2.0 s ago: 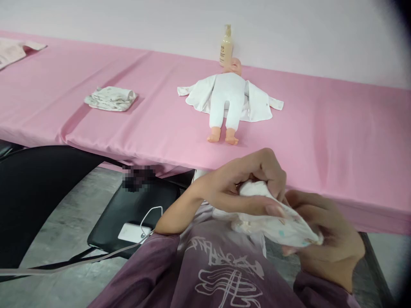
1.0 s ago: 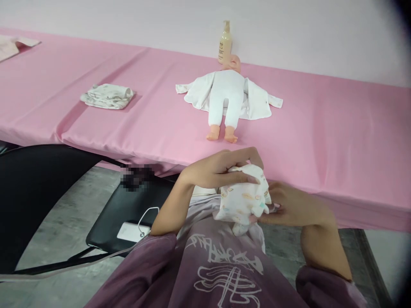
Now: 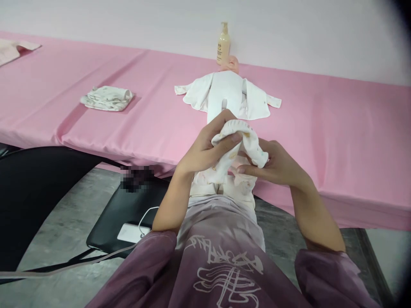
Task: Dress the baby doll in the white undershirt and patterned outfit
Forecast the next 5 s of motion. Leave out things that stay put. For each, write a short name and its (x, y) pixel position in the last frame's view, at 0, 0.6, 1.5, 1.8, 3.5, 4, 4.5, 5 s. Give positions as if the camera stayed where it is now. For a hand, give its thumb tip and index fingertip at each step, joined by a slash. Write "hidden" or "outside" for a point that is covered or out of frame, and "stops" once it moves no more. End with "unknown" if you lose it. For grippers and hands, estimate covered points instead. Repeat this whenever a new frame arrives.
patterned white baby pants: (232, 156) (229, 161) (222, 175) (233, 179) (252, 189) (285, 124) (250, 79) (231, 130)
left hand: (244, 140)/(235, 139) (241, 145)/(238, 138) (239, 171)/(233, 154) (232, 182)/(224, 163) (222, 226)/(226, 189) (251, 153)/(245, 145) (233, 53)/(236, 80) (221, 122)/(217, 118)
right hand: (234, 173)/(238, 159) (230, 187)/(236, 176) (228, 201)/(230, 192) (239, 196)/(241, 187) (264, 205)/(255, 194) unknown

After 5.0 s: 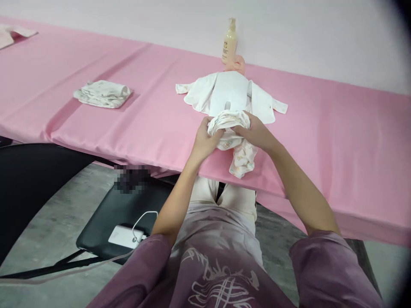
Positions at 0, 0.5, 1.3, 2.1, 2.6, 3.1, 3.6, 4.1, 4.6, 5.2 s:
patterned white baby pants: (234, 137) (221, 146) (226, 139) (229, 137) (230, 139) (231, 136) (230, 134) (234, 135) (228, 135) (228, 138)
left hand: (223, 127)/(219, 123) (204, 140)/(204, 139) (210, 129)/(209, 126) (217, 125)/(211, 120) (234, 122)/(224, 120) (235, 104)/(229, 114) (231, 96)/(225, 111) (236, 130)/(233, 125) (234, 111)/(231, 112) (237, 123)/(234, 120)
right hand: (230, 127)/(230, 123) (218, 138)/(221, 138) (218, 133)/(221, 117) (219, 133)/(224, 122) (234, 122)/(236, 126) (236, 113)/(237, 118) (234, 113)/(235, 117) (240, 110)/(239, 115) (237, 118)/(231, 123) (235, 120)/(227, 122)

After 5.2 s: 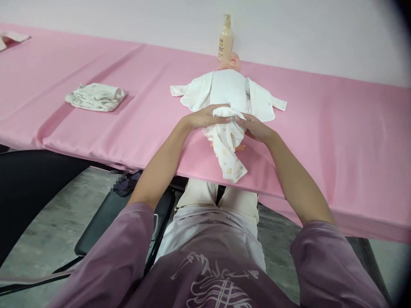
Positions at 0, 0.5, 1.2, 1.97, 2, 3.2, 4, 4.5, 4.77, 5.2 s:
patterned white baby pants: (226, 139) (230, 137) (232, 131) (232, 132) (232, 132) (229, 132) (231, 131) stops
left hand: (235, 123)/(232, 120) (231, 135)/(229, 129) (231, 132)/(230, 126) (231, 130)/(232, 122) (232, 130)/(232, 123) (231, 132)/(236, 121) (228, 137)/(235, 128) (231, 136)/(237, 127) (227, 142)/(237, 130) (227, 141)/(236, 131)
right hand: (233, 120)/(225, 122) (237, 119)/(227, 120) (239, 118)/(228, 121) (237, 122)/(227, 122) (236, 124)/(227, 124) (238, 142)/(231, 132) (241, 143)/(229, 131) (236, 148)/(232, 138) (236, 144)/(235, 137) (239, 141)/(241, 132)

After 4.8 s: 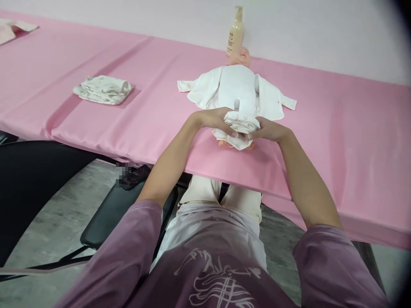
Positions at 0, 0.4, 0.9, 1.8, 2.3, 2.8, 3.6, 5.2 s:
patterned white baby pants: (240, 127) (240, 127) (239, 127) (249, 139) (248, 140) (246, 140) (244, 130) (238, 128)
left hand: (235, 140)/(245, 128) (235, 139)/(243, 129) (240, 128)/(240, 129) (243, 141)/(241, 135) (246, 144)/(241, 132) (245, 144)/(241, 131) (236, 130)/(242, 121) (227, 108)/(221, 115)
right hand: (244, 142)/(242, 135) (247, 139)/(249, 130) (241, 126)/(248, 125) (253, 144)/(260, 143) (251, 142)/(259, 141) (247, 146)/(254, 142) (254, 137)/(255, 123) (256, 106)/(252, 116)

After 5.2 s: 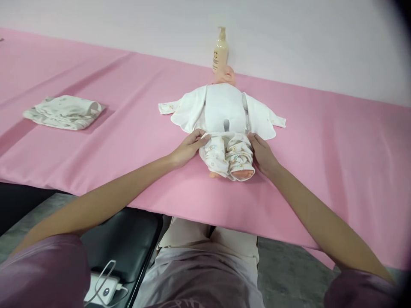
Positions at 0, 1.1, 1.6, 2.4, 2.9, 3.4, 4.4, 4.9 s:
patterned white baby pants: (227, 155) (216, 140) (221, 141) (223, 137) (220, 136) (221, 138) (222, 137) (223, 134)
left hand: (213, 135)/(207, 140) (204, 109)/(196, 117) (212, 104)/(204, 113) (212, 98)/(207, 108) (209, 98)/(215, 104) (211, 96)/(206, 104) stops
right hand: (245, 132)/(242, 139) (232, 108)/(236, 118) (236, 109)/(239, 117) (234, 99)/(242, 113) (246, 95)/(231, 109) (240, 94)/(247, 113) unknown

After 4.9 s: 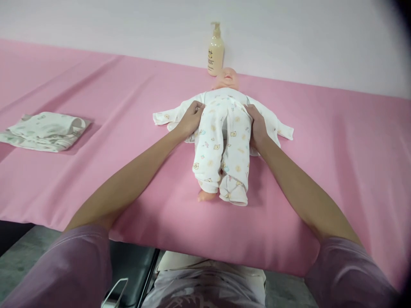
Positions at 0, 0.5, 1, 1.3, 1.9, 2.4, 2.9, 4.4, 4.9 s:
patterned white baby pants: (223, 145) (222, 145) (223, 146) (222, 146) (222, 146) (223, 146) (223, 145) (234, 138) (231, 139)
left hand: (207, 102)/(203, 111) (216, 97)/(208, 98) (211, 103)/(207, 100) (210, 128)/(207, 115) (216, 126)/(211, 109) (214, 127)/(210, 109) (215, 121)/(212, 105) unknown
right hand: (245, 98)/(245, 116) (230, 96)/(239, 100) (242, 109)/(243, 113) (244, 130)/(238, 120) (234, 122)/(237, 112) (234, 124)/(236, 111) (233, 125)/(235, 110) (243, 116)/(245, 109) (247, 112)/(244, 111)

